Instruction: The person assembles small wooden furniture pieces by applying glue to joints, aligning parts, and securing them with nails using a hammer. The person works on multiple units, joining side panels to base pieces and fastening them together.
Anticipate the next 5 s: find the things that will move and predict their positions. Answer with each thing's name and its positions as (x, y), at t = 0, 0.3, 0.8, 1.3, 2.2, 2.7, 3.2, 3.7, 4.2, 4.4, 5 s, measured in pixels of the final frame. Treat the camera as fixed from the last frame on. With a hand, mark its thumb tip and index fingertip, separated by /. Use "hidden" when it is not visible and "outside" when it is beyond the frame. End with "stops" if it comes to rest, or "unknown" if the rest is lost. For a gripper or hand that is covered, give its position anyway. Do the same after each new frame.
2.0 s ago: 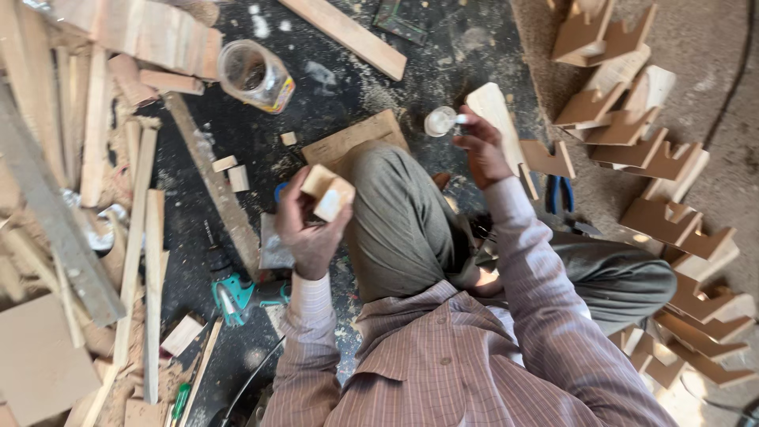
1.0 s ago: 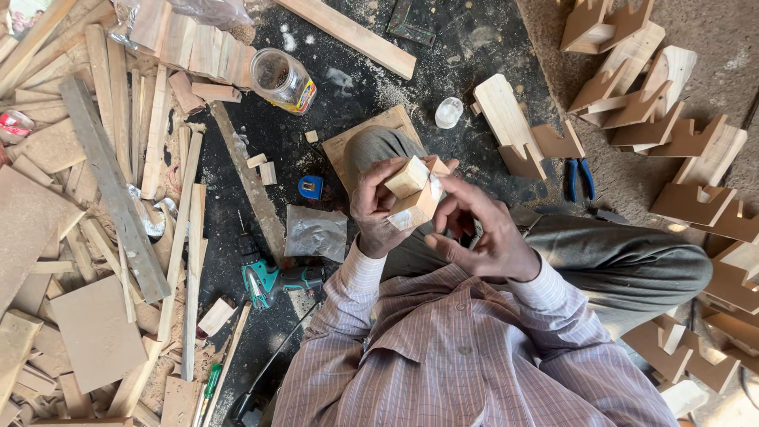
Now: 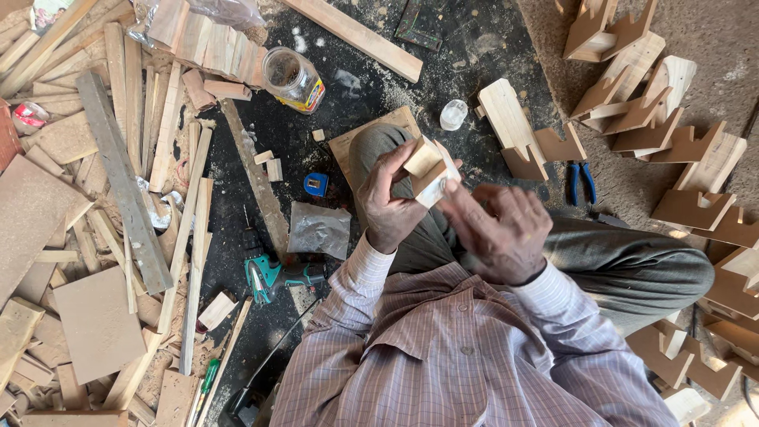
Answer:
pair of small wooden blocks: (432, 172) (433, 171) (446, 170) (450, 170) (461, 196) (461, 197) (431, 181) (304, 116) (291, 85) (294, 83) (315, 77)
left hand: (445, 179)/(410, 143) (445, 179)/(413, 142) (460, 178)/(428, 143) (459, 180)/(430, 146) (472, 223)/(467, 162) (470, 224)/(468, 168) (435, 208)/(439, 153) (313, 136)/(300, 92) (298, 103)/(287, 74) (303, 101)/(290, 72) (326, 90)/(309, 60)
right hand: (442, 205)/(451, 180) (451, 198)/(473, 163) (459, 199)/(473, 164) (451, 208)/(466, 167) (473, 251)/(482, 184) (490, 206)/(495, 179) (472, 168)/(491, 124) (418, 96)/(426, 70) (402, 78)/(411, 61) (404, 77)/(413, 65) (419, 74)/(433, 54)

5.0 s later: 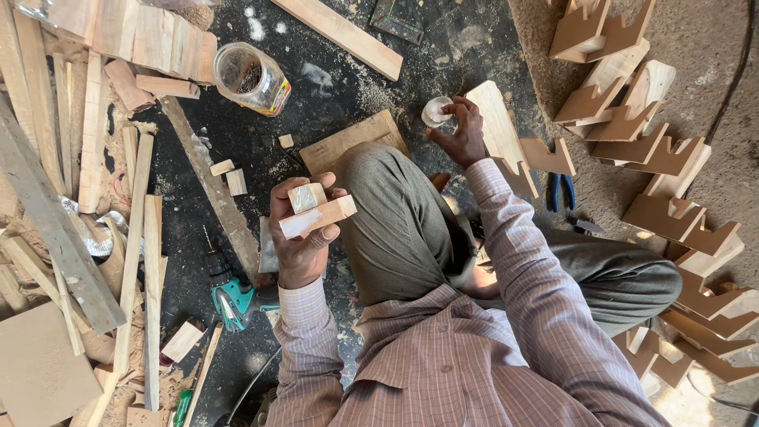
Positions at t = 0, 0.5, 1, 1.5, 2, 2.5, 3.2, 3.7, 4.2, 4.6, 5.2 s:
pair of small wooden blocks: (314, 210) (345, 223) (410, 274) (432, 293) (443, 297) (453, 294) (473, 291) (486, 281) (497, 283) (448, 254) (366, 187)
left hand: (333, 232)/(303, 180) (366, 246)/(325, 192) (429, 303)/(389, 240) (449, 322)/(411, 263) (461, 323)/(423, 265) (468, 319)/(433, 261) (487, 294)/(457, 274) (496, 289)/(469, 264) (504, 287)/(479, 268) (461, 261)/(426, 241) (384, 197)/(341, 171)
right hand: (426, 132)/(443, 107) (471, 183)/(474, 152) (451, 293)/(471, 283) (459, 359)/(498, 317) (458, 360)/(499, 310) (482, 308)/(521, 289) (523, 276)/(516, 279) (512, 280)/(533, 268) (500, 268)/(534, 225) (476, 175)/(493, 148) (427, 122)/(438, 104)

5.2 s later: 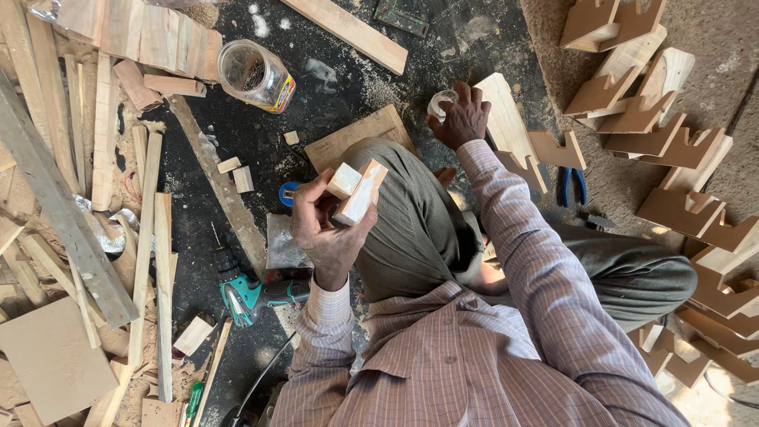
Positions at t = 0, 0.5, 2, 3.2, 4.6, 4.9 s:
pair of small wooden blocks: (356, 191) (372, 187) (503, 308) (697, 244) (666, 216) (656, 206)
wooden stand with notched side panels: (518, 134) (518, 134) (518, 134) (518, 134) (528, 146) (530, 148)
left hand: (375, 201)/(330, 175) (388, 199)/(346, 174) (503, 304)/(474, 283) (678, 242)/(692, 222) (651, 222)/(656, 206) (643, 215)/(646, 194)
right hand: (426, 120)/(437, 102) (433, 112)/(451, 84) (486, 329)/(508, 312) (648, 244)/(683, 228) (657, 231)/(670, 220) (658, 219)/(657, 211)

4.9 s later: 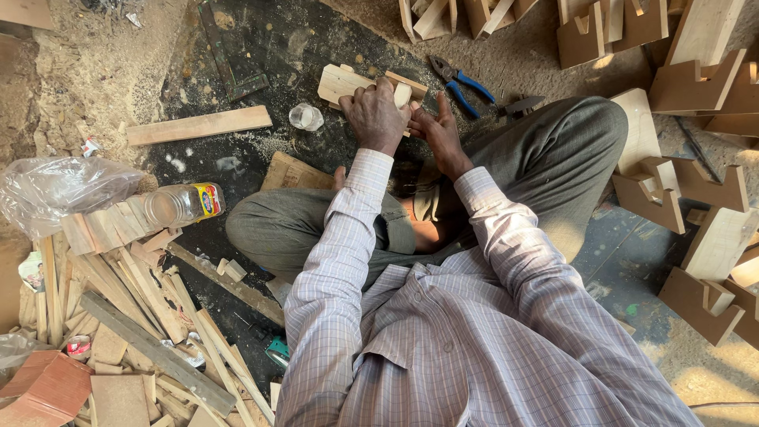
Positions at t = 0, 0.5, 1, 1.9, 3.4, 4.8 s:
pair of small wooden blocks: (401, 96) (399, 98) (385, 100) (371, 93) (370, 98) (364, 86)
wooden stand with notched side panels: (381, 95) (382, 95) (375, 94) (360, 88) (351, 88) (345, 89)
left hand: (410, 108)/(389, 92) (403, 111)/(388, 107) (390, 109)/(379, 95) (376, 100)/(368, 87) (352, 134)/(351, 52) (376, 113)/(343, 44)
right hand: (414, 105)/(442, 86) (402, 99)/(438, 83) (384, 96)/(425, 67) (367, 92)/(414, 56) (398, 94)/(436, 79) (377, 86)/(415, 70)

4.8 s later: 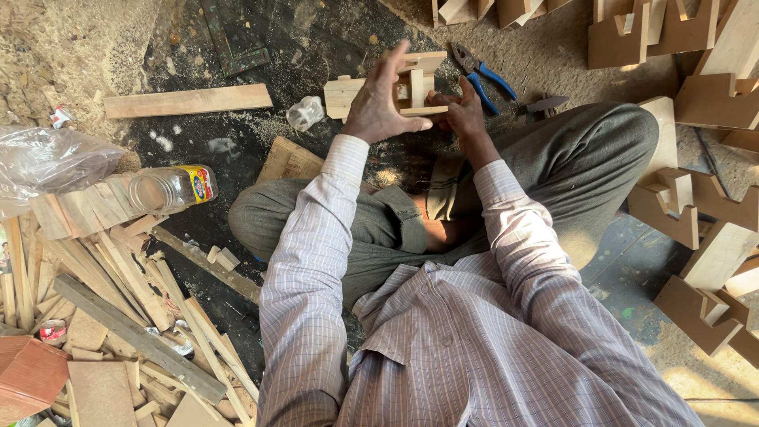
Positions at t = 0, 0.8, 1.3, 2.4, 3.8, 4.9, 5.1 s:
pair of small wooden blocks: (415, 89) (422, 75) (421, 77) hidden hidden hidden hidden
wooden stand with notched side panels: (395, 91) (404, 77) (402, 79) (393, 70) (375, 116) (338, 168) (336, 173)
left hand: (428, 121)/(400, 40) (416, 82)/(411, 62) (402, 102)/(396, 36) (400, 98)/(400, 32) (383, 121)/(379, 115) (250, 343)/(241, 344) (266, 336)/(249, 336)
right hand: (427, 89)/(465, 71) (428, 73)/(446, 60) (426, 77)/(448, 61) (447, 50)/(437, 64) (400, 124)/(428, 87) (373, 168)/(384, 138) (372, 173)/(381, 145)

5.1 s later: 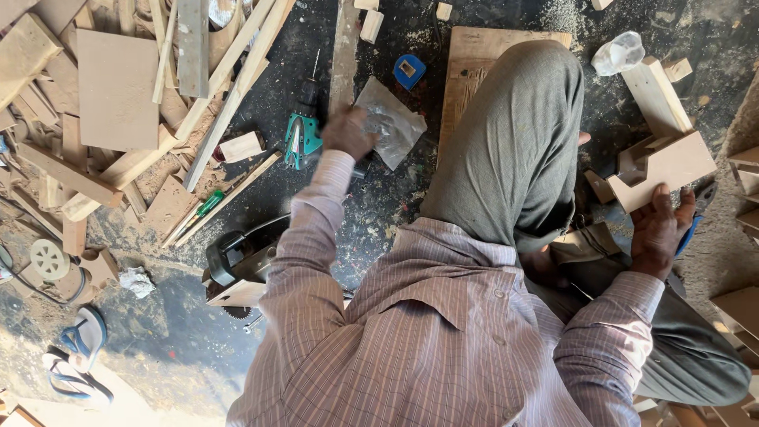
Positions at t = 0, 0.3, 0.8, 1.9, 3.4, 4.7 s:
wooden stand with notched side panels: (657, 146) (655, 151) (664, 149) (662, 149) (663, 151) (705, 162)
small plastic bag of nails: (391, 121) (380, 114) (394, 113) (365, 115) (333, 107) (444, 137)
left hand: (379, 132)/(364, 109) (408, 132)/(396, 131) (399, 122)/(356, 105) (364, 114)/(345, 101) (391, 83)/(384, 79) (745, 164)/(758, 162)
right hand: (665, 184)/(684, 176) (663, 188)/(683, 182) (670, 186)/(693, 181) (668, 187)/(695, 182) (669, 183)/(699, 182) (720, 191)/(743, 194)

